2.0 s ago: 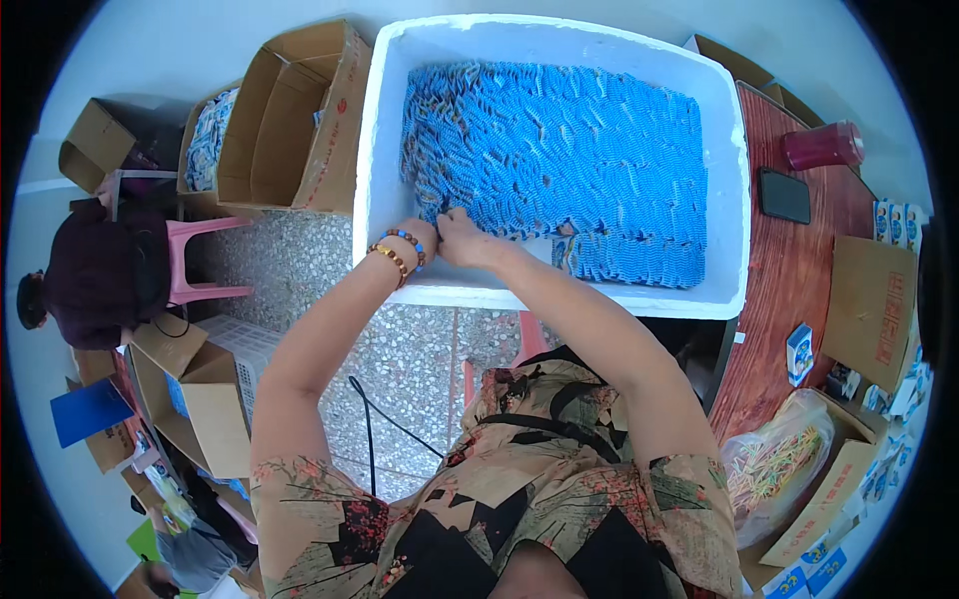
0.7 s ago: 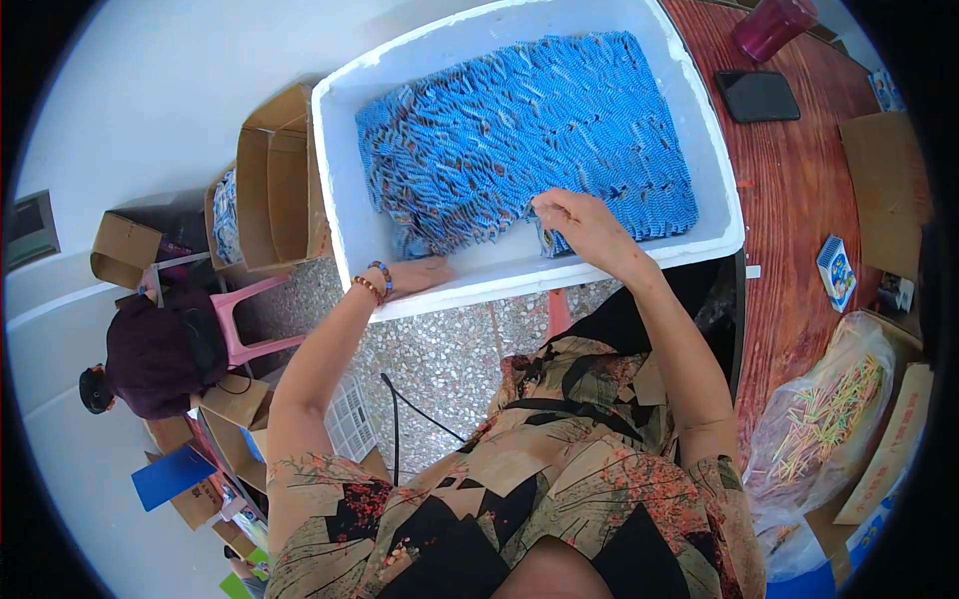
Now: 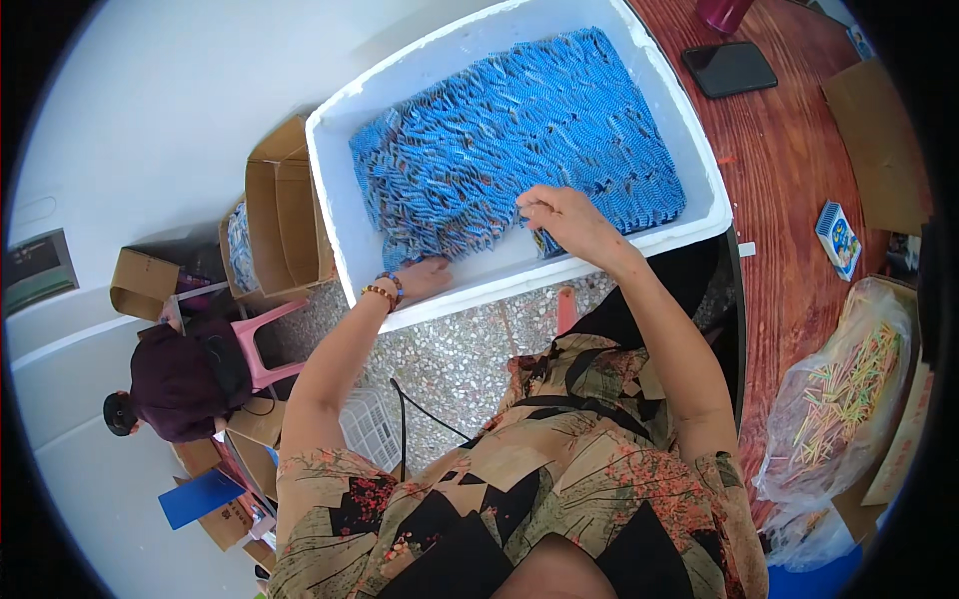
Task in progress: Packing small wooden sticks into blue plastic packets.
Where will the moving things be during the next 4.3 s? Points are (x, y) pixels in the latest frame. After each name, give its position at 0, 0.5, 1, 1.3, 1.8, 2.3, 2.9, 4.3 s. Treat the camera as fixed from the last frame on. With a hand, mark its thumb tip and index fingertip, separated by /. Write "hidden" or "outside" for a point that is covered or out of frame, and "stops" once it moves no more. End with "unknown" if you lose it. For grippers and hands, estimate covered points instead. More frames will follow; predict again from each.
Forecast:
stack of blue and white packets: hidden hidden hidden hidden hidden hidden (914, 236) (870, 393)
left hand: (454, 278)/(448, 266) (437, 294)/(434, 281) (427, 274)/(429, 255) (447, 237)/(439, 241) (810, 197)/(810, 161) (844, 223)/(849, 195) (888, 250)/(900, 246) (833, 312)/(832, 309)
right hand: (530, 209)/(524, 207) (527, 208)/(523, 208) (514, 204)/(510, 203) (710, 281)/(704, 275) (809, 293)/(803, 289) (824, 267)/(832, 258) (751, 373)/(761, 361) (845, 351)/(837, 337)

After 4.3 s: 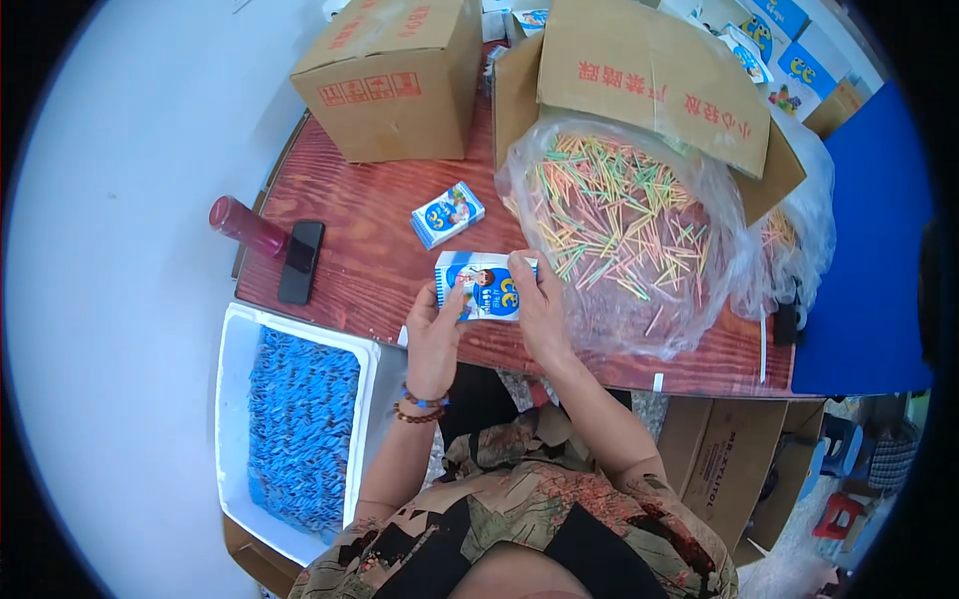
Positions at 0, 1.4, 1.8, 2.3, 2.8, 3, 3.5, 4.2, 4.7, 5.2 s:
stack of blue and white packets: (485, 286) (579, 319) (592, 332) (583, 335) (575, 362) (514, 340) (486, 284) (486, 286) (471, 292) (471, 289)
clear plastic bag of colored sticks: (622, 232) (622, 232) (622, 232) (622, 232) (622, 232) (622, 232) (622, 232) (622, 232) (626, 231) (642, 228)
left hand: (454, 284)/(460, 279) (540, 321)/(529, 313) (549, 337)/(534, 322) (546, 345)/(533, 333) (535, 361)/(525, 346) (487, 339)/(480, 328) (468, 276)/(457, 274) (461, 280)/(443, 268) (446, 289)/(437, 283) (441, 287)/(437, 281)
right hand: (514, 260)/(509, 261) (569, 328)/(574, 317) (570, 346)/(580, 341) (567, 345)/(572, 342) (616, 324)/(619, 317) (639, 369)/(636, 368) (640, 437)/(640, 434) (587, 385)/(584, 378) (534, 268)/(545, 259) (636, 199)/(627, 196)

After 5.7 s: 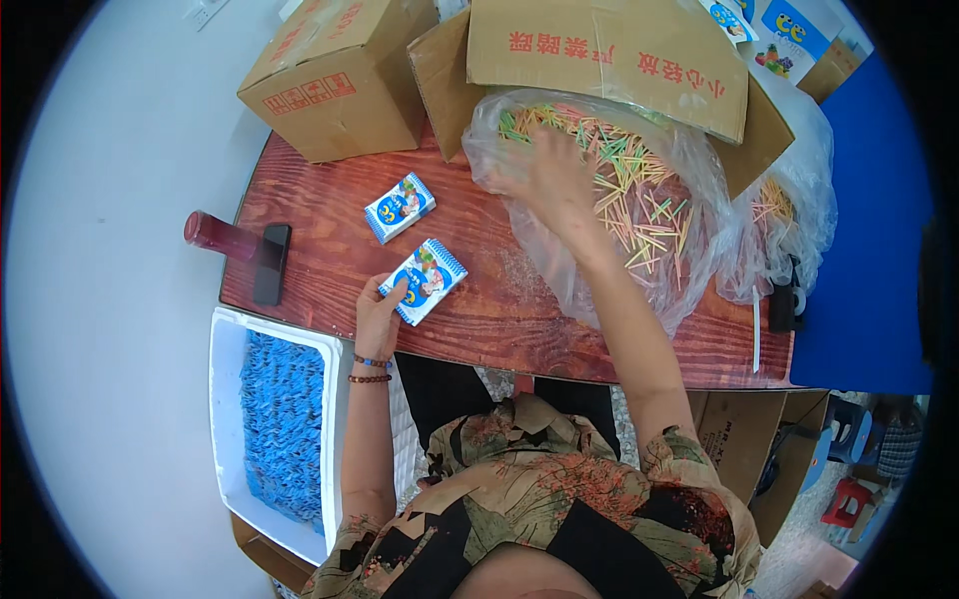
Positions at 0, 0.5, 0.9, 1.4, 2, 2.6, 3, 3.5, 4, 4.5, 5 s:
stack of blue and white packets: (423, 280) (424, 282) (416, 282) (452, 273) (472, 266) stops
blue and white packet: hidden hidden hidden hidden hidden (462, 249) (480, 257) (491, 301) (497, 315) (493, 312) (490, 319)
clear plastic bag of colored sticks: (607, 205) (612, 209) (611, 220) (587, 216) stops
left hand: (401, 282)/(399, 276) (401, 285)/(400, 277) (390, 287)/(391, 280) (415, 272)/(416, 260) (441, 258)/(435, 252) (438, 252)/(435, 252) (455, 262)/(447, 249) (477, 297)/(479, 286) (478, 306)/(484, 298) (471, 298)/(485, 296) (458, 313)/(476, 310)
right hand: (512, 174)/(545, 132) (602, 104)/(593, 113) (563, 146)/(553, 139) (449, 290)/(442, 264) (512, 293)/(509, 285) (484, 242)/(487, 221) (512, 247)/(515, 225) (514, 301)/(509, 291) (524, 310)/(520, 310) (523, 328)/(520, 309) (573, 260)/(569, 244)

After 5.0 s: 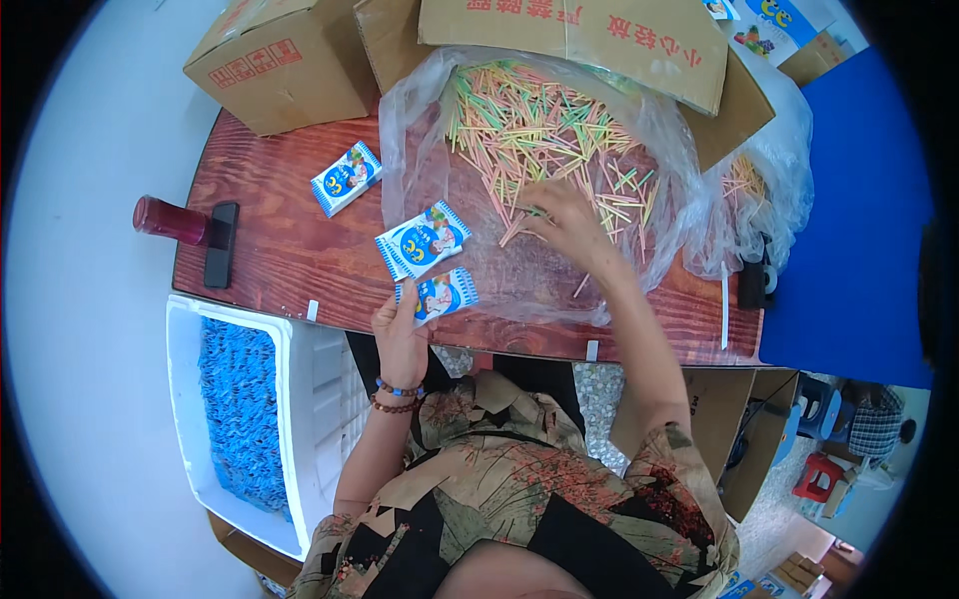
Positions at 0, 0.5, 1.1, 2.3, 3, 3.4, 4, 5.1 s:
blue and white packet: (437, 295) (429, 300) (430, 301) (429, 302) (427, 303) (428, 304) (447, 266) (449, 256)
bunch of colored sticks: hidden hidden hidden (514, 150) (538, 140) (545, 152) (557, 180) (470, 233)
left hand: (404, 291)/(423, 287) (397, 294)/(415, 290) (399, 295)/(414, 293) (398, 294)/(414, 293) (397, 296)/(413, 294) (400, 295)/(416, 295) (415, 264)/(432, 265) (424, 249)/(444, 229)
right hand: (525, 230)/(522, 213) (521, 206)/(521, 179) (524, 172)/(527, 164) (508, 167)/(517, 154) (527, 152)/(522, 140) (533, 159)/(521, 154) (535, 181)/(526, 175) (486, 216)/(453, 199)

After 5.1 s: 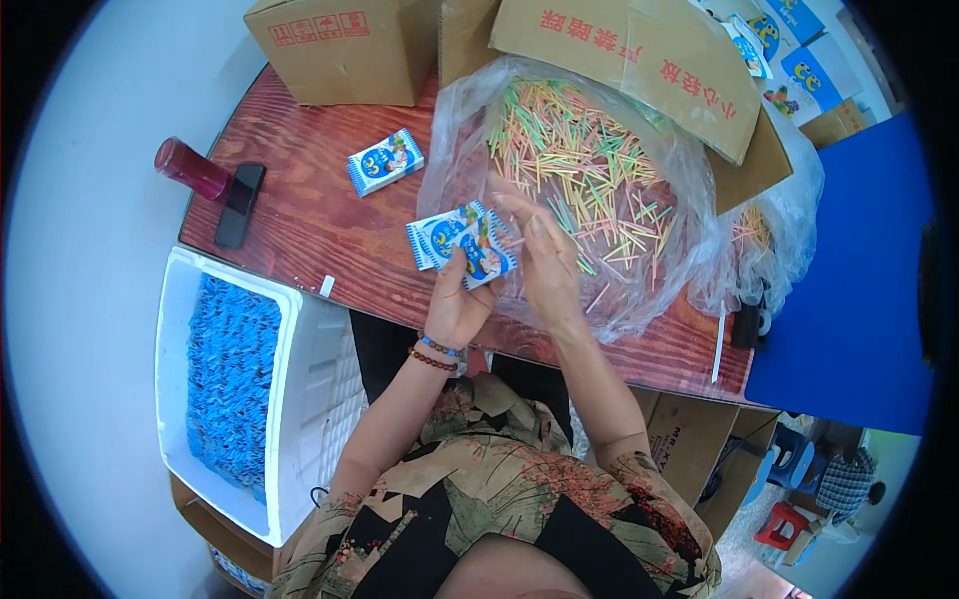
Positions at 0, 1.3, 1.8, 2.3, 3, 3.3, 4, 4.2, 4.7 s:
blue and white packet: (479, 253) (396, 188) (381, 188) stops
blue and white packet: hidden hidden hidden (450, 223) (457, 234) (458, 243) (449, 260) (444, 264) (424, 271)
left hand: (455, 242)/(476, 227) (377, 200)/(359, 168) (352, 189)/(349, 160) (442, 242)/(417, 226) (442, 235)/(445, 226) (444, 242)/(448, 235) (421, 253)/(435, 248) (417, 255)/(430, 249) (400, 264)/(412, 257)
right hand: (533, 218)/(501, 198) (396, 174)/(398, 158) (388, 171)/(398, 152) (483, 222)/(494, 213) (487, 235)/(486, 237) (486, 243)/(489, 250) (506, 260)/(499, 248) (534, 199)/(537, 194) (566, 146)/(592, 136)

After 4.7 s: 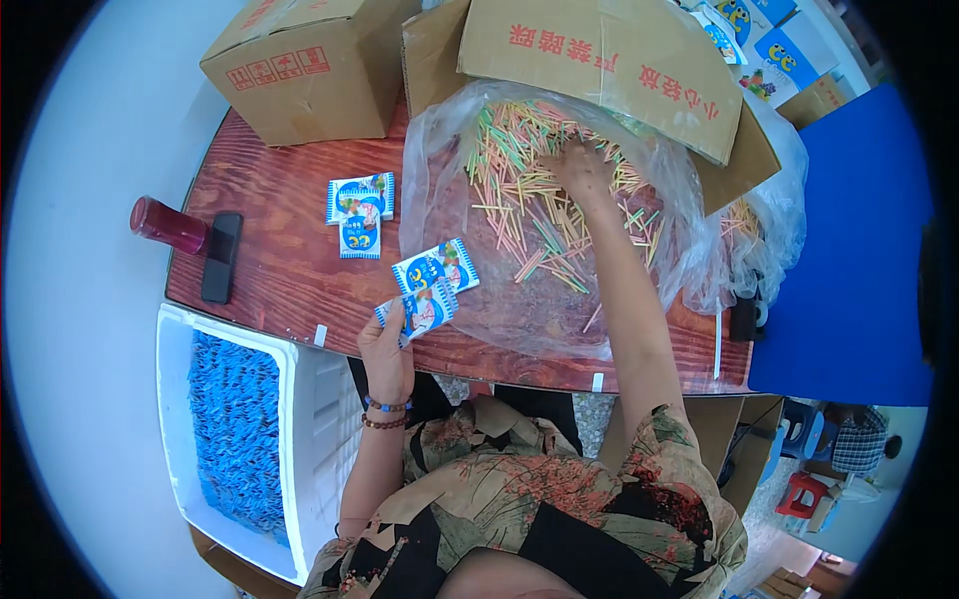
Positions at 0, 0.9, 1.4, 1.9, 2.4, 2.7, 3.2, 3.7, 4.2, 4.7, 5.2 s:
blue and white packet: (418, 310) (419, 311) (430, 299) (473, 249) (498, 240) (515, 232) (481, 232) (475, 268) (470, 268) (478, 265) (494, 248)
bunch of colored sticks: (572, 142) (568, 135) (556, 170) (571, 202) (563, 213) (545, 219) (498, 212) (483, 257) (477, 259) hidden hidden
a few colored sticks: hidden hidden hidden hidden hidden hidden hidden (521, 267) (548, 222) (495, 241) hidden
left hand: (393, 306)/(405, 298) (395, 307)/(406, 299) (409, 298)/(421, 288) (457, 247)/(471, 250) (477, 232)/(492, 231) (486, 227)/(499, 224) (453, 232)/(469, 226) (442, 259)/(464, 251) (442, 268)/(457, 254) (448, 263)/(461, 245) (446, 263)/(462, 243)
right hand: (547, 161)/(572, 146) (561, 147)/(560, 149) (560, 159)/(549, 160) (569, 196)/(551, 189) (547, 218)/(527, 194) (564, 203)/(532, 185) (571, 205)/(548, 195) (537, 267)/(532, 263) (543, 234)/(542, 226) (497, 254)/(497, 241) (511, 269)/(508, 259)

